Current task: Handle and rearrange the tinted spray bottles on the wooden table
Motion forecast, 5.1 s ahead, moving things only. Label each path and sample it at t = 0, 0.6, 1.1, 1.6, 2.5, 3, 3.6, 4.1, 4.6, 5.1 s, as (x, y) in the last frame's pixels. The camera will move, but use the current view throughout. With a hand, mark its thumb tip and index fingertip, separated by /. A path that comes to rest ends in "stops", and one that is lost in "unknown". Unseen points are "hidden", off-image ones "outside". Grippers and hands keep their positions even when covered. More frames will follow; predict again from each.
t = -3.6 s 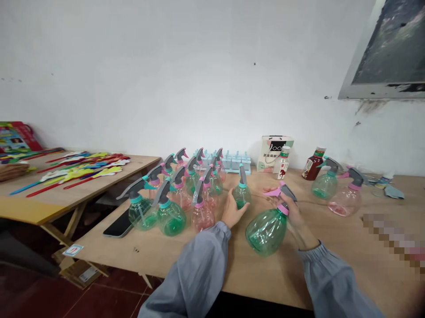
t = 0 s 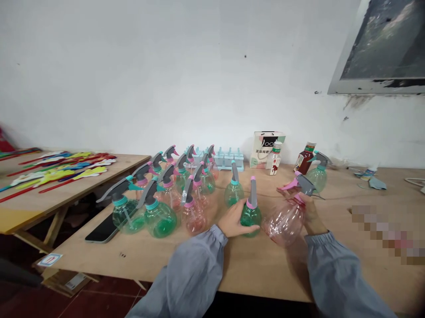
pink spray bottle: (287, 219) (280, 208) stops
green spray bottle with teal collar: (317, 176) (317, 176) (317, 176) (310, 188) (342, 224) (323, 225) (321, 225) (321, 217) (335, 210) (328, 191)
right hand: (295, 191)/(290, 193) (270, 195)/(274, 183) unknown

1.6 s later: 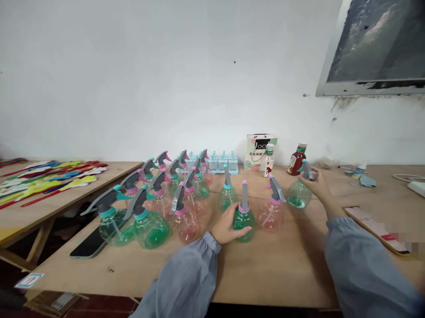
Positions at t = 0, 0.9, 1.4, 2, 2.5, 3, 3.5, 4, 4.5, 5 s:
pink spray bottle: (271, 212) (271, 212) (271, 212) (271, 212) (271, 212) (271, 212) (271, 212) (271, 212) (267, 220) (282, 229)
green spray bottle with teal collar: (300, 190) (327, 228) (306, 231) (303, 231) (305, 222) (322, 212) (317, 193) (307, 178) stops
right hand: (298, 176)/(309, 172) (330, 191)/(318, 188) (314, 190)/(308, 196) (315, 192)/(309, 195) (323, 188)/(318, 188) (321, 187)/(327, 184) (310, 193)/(331, 191) (308, 178)/(317, 178) (264, 207)/(261, 196) (294, 188)/(285, 191)

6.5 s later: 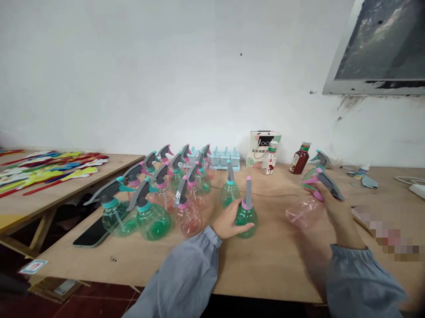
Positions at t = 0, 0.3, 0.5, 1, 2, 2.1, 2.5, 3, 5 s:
green spray bottle with pink collar: (246, 216) (247, 216) (247, 217) (247, 217) (266, 230) (264, 231) (272, 239) (265, 232) (351, 206)
pink spray bottle: (307, 209) (331, 217) (331, 206) (330, 187) stops
green spray bottle with teal collar: (230, 190) (230, 190) (230, 190) (230, 190) (230, 190) (231, 189) (237, 197) (236, 196) (237, 199)
left hand: (253, 226)/(249, 201) (253, 226)/(249, 202) (253, 225)/(248, 201) (253, 226)/(248, 201) (239, 196)/(221, 178) (240, 200)/(227, 182) (245, 208)/(233, 189) (244, 209)/(234, 189) (245, 211)/(235, 189)
right hand: (316, 184)/(315, 180) (331, 194)/(334, 194) unknown

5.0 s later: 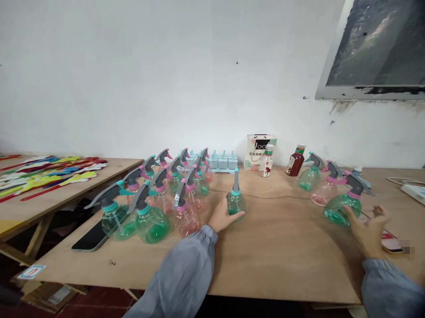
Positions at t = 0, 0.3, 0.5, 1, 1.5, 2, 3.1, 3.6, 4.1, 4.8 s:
green spray bottle with teal collar: (235, 201) (252, 212) (257, 218) (272, 227) (271, 239) (272, 241) (285, 206) (291, 184) (290, 178) (290, 177)
pink spray bottle: (187, 218) (187, 218) (187, 218) (185, 219) (209, 215) (226, 201) (228, 201) (230, 204) (232, 205) (257, 220)
left hand: (243, 213)/(233, 191) (257, 230)/(249, 202) (265, 239)/(253, 210) (190, 213)/(166, 209) (217, 219)/(206, 203) (232, 209)/(223, 190) (233, 211)/(224, 191) (235, 214)/(227, 192) (237, 219)/(230, 194) (204, 196)/(187, 185)
right hand: (347, 208)/(370, 198) (279, 209)/(284, 193) (248, 203)/(252, 185) (278, 188)/(261, 187) (273, 198)/(263, 198) (275, 197)/(265, 198) (281, 191)/(285, 185) (280, 188)/(300, 185) (278, 184)/(299, 181) (254, 199)/(250, 188)

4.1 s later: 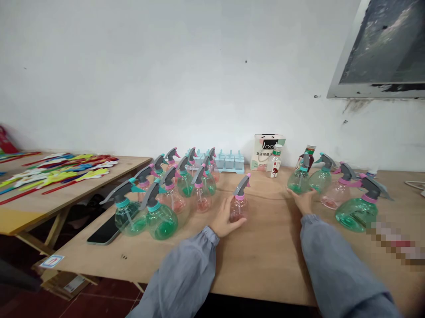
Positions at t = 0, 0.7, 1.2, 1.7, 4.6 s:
pink spray bottle: (238, 206) (265, 222) (270, 230) (273, 234) (319, 192)
pink spray bottle: (203, 196) (200, 195) (212, 197) (228, 203) (231, 205)
left hand: (244, 220)/(237, 195) (212, 196)/(195, 184) (221, 202)/(210, 189) (233, 212)/(226, 194) (235, 214)/(230, 195)
right hand: (286, 186)/(308, 183) (262, 200)/(258, 189) (273, 198)/(260, 192) (275, 196)/(268, 202) unknown

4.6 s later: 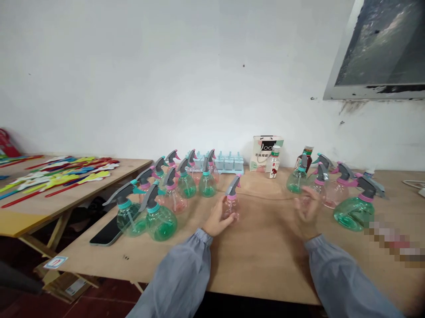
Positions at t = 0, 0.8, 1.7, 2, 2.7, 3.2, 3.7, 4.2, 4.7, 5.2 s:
pink spray bottle: (230, 205) (269, 227) (272, 237) (284, 241) (279, 232) (333, 215) (332, 213) stops
green spray bottle with teal collar: (207, 183) (208, 180) (228, 204) (229, 204) (229, 204) (229, 204) (229, 204) (237, 208) (254, 224) (267, 228)
left hand: (234, 214)/(229, 195) (218, 181)/(204, 173) (235, 209)/(224, 194) (235, 208)/(225, 193) (235, 209)/(225, 193) (234, 209)/(225, 193) (234, 209)/(225, 193) (239, 215)/(233, 196) (248, 211)/(236, 191) (225, 167)/(218, 163)

